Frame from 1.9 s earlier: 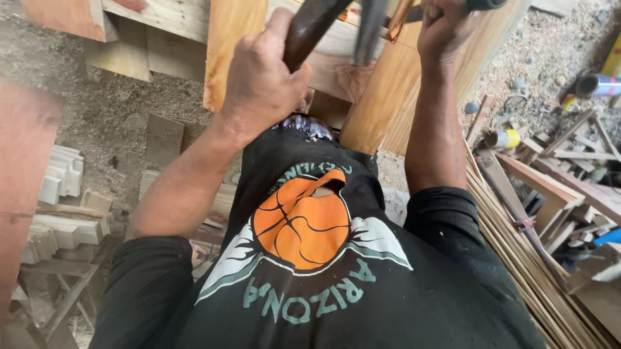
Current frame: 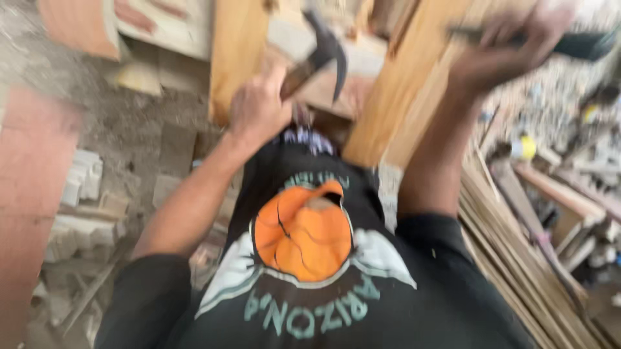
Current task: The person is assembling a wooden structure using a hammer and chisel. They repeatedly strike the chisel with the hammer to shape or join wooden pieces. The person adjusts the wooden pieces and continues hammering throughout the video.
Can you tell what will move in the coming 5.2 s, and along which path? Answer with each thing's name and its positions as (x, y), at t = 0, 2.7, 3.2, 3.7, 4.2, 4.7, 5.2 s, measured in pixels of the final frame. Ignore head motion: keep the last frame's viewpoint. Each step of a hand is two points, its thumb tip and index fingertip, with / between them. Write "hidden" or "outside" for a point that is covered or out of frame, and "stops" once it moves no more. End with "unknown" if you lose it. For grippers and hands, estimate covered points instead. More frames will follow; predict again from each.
claw hammer: (312, 64) (292, 62) (286, 66) (280, 60) (299, 64) (264, 91) (210, 69)
green-handled chisel: hidden (341, 50) (372, 53) (404, 55) (439, 57) (423, 38) (339, 4)
left hand: (291, 97)/(287, 79) (286, 94)/(281, 80) (291, 92)/(284, 74) (279, 98)/(274, 91) (291, 105)/(282, 95) (261, 125)/(254, 117) (220, 103)/(214, 94)

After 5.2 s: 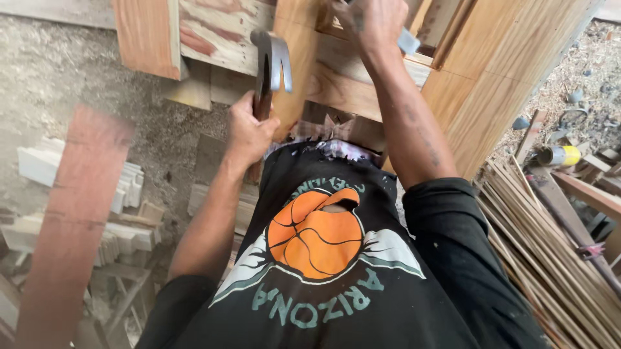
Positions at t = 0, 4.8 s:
claw hammer: (266, 85) (390, 21)
green-handled chisel: (383, 21) (323, 90)
left hand: (273, 116)/(268, 108) (322, 20)/outside
right hand: outside/(365, 1) (312, 33)/(310, 42)

